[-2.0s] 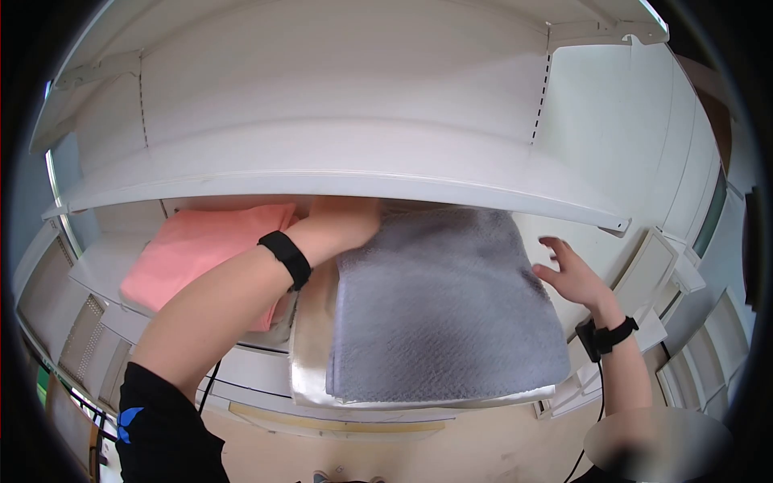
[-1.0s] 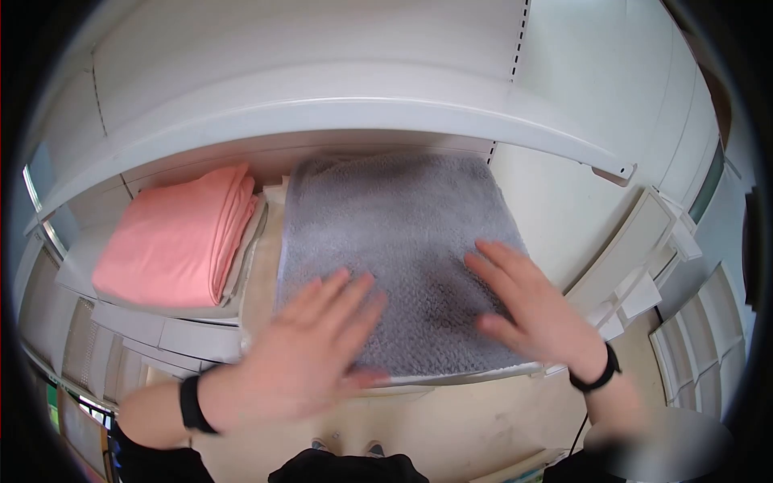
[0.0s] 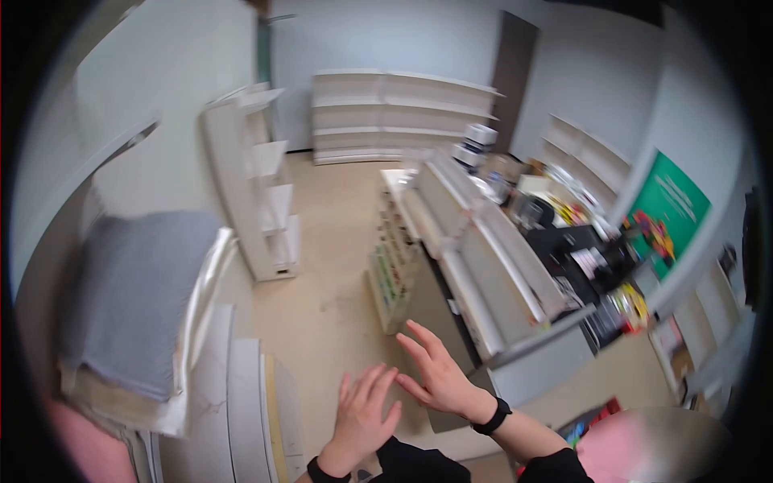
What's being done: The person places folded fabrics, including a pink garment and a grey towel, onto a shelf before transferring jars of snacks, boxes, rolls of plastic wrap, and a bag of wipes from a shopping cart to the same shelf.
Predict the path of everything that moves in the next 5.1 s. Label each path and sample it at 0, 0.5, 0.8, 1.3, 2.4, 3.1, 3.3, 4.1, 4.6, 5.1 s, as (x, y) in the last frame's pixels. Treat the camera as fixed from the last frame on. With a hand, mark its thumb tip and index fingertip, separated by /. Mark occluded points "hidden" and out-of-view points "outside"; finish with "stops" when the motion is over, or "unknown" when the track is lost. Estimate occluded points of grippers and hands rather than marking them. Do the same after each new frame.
folded pink fabric: hidden (629, 463) (626, 467) (640, 461) (640, 470) (641, 465) (648, 465) (674, 465) hidden outside
left hand: (396, 405)/(393, 372) (565, 482)/(576, 468) outside/(586, 468) (602, 474)/(600, 476) outside outside (637, 478)/(628, 473) (666, 436)/(662, 434) unknown
right hand: (399, 376)/(402, 335) outside/(601, 482) outside outside (634, 482)/(631, 481) (637, 466)/(641, 458) (640, 474)/(642, 468) outside (655, 454)/(630, 468) outside/(604, 479)

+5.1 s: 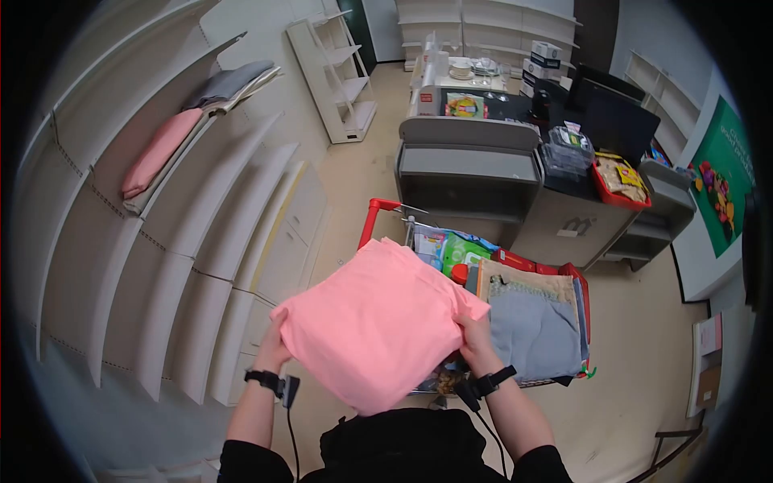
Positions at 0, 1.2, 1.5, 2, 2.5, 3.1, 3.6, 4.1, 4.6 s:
folded pink fabric: (377, 324) (226, 130) (223, 99) (229, 81) (227, 93) stops
left hand: (285, 309)/(298, 308) (167, 139)/(172, 130) (175, 106)/(177, 100) (190, 84)/(187, 80) (195, 96)/(188, 101) (236, 90)/(227, 76) (215, 76)/(205, 81) (223, 81)/(212, 87) (252, 93)/(236, 83)
right hand: (455, 308)/(461, 295) (268, 85)/(274, 68) (260, 57)/(264, 46) (259, 44)/(261, 37) (256, 52)/(257, 50) (242, 66)/(233, 67) (227, 65)/(220, 67) (238, 65)/(228, 66) (261, 69)/(250, 67)

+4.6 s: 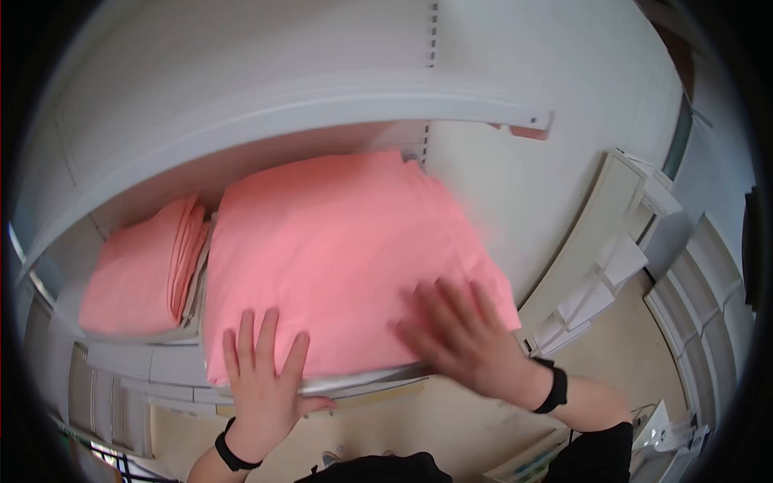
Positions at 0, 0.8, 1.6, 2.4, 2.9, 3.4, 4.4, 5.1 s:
left hand: (324, 398)/(302, 337) (240, 378)/(218, 349) outside unknown
right hand: (432, 356)/(396, 329) (438, 363)/(432, 338) outside/(132, 478) unknown

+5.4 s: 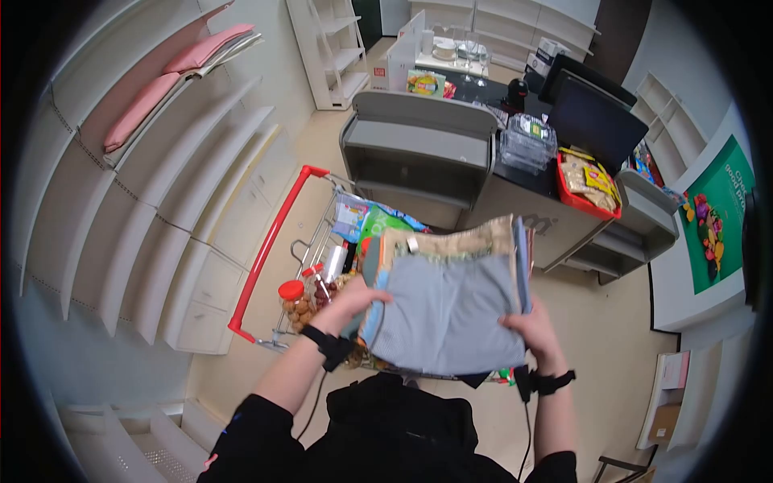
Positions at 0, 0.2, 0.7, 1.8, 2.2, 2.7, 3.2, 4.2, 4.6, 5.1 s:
stack of folded multicolored cloths with grey top: (447, 302) (442, 274) (322, 252) (174, 204) (175, 145) (184, 84) (217, 38) (138, 116) (140, 111) (145, 114)
left hand: (391, 298)/(389, 278) (362, 273)/(364, 258) (257, 304)/(276, 295) (143, 256)/(168, 251) (156, 180)/(163, 176) (148, 109)/(153, 103) (179, 52)/(182, 50) (110, 125)/(109, 133) (115, 118)/(109, 127) (124, 112)/(121, 117)
right hand: (502, 321)/(504, 294) (528, 283)/(520, 260) (269, 249)/(278, 212) (135, 173)/(138, 158) (147, 127)/(150, 113) (201, 52)/(203, 43) (251, 10)/(250, 7) (156, 79)/(156, 82) (162, 71)/(161, 74) (148, 85)/(146, 86)

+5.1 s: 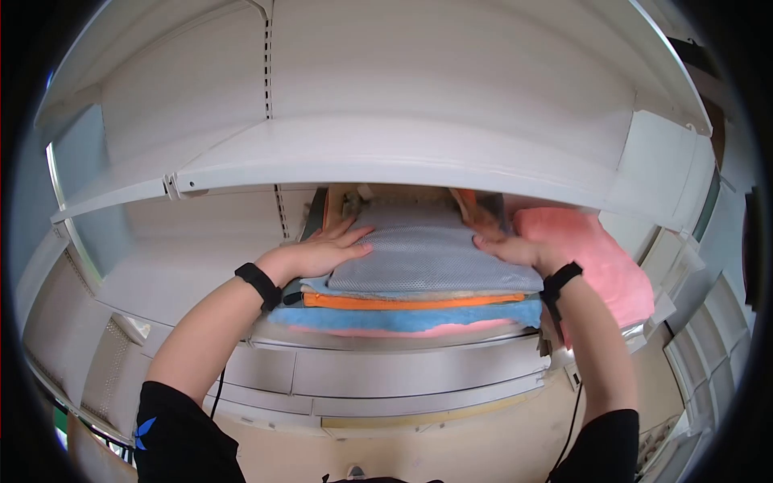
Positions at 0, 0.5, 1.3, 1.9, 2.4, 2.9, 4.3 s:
left hand: (373, 246)/(369, 224) (366, 250)/(363, 227) (361, 341)/(367, 293) outside unknown
right hand: (474, 239)/(469, 220) (482, 225)/(480, 214) (485, 362)/(494, 316) outside unknown

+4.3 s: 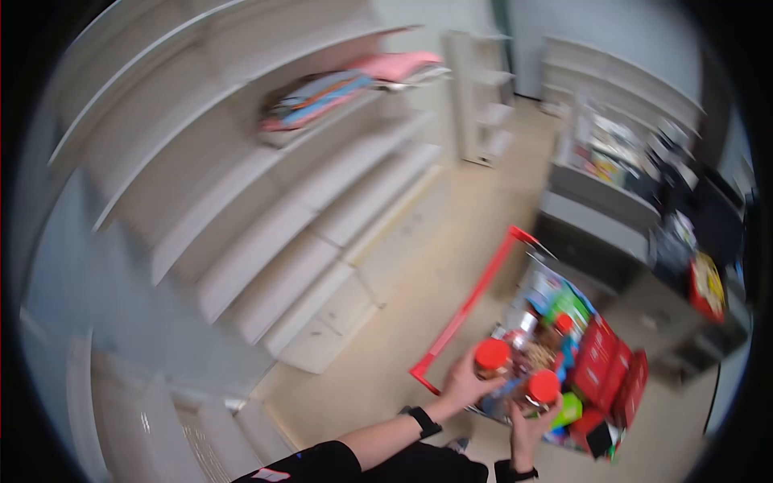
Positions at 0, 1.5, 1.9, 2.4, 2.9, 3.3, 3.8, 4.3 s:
red-lidded jar of walnuts: (493, 365) (151, 248) stops
red-lidded jar of peanuts: (537, 395) (168, 228) stops
red-lidded jar of red dates: (521, 356) (521, 356) (521, 356) (521, 356) (521, 356) (521, 356) (513, 354) (502, 358)
left hand: (500, 377)/(483, 340) (161, 253)/(144, 252) (160, 255)/(145, 254) (161, 255)/(144, 255) (152, 270)/(138, 267) (342, 316)/(341, 321) (523, 365)/(508, 355) (500, 381)/(490, 349)
right hand: (513, 403)/(554, 389) (167, 240)/(171, 216) (171, 243)/(172, 220) (171, 242)/(172, 220) (206, 241)/(207, 216) (431, 348)/(434, 345) (555, 433)/(558, 431) (543, 383)/(568, 364)

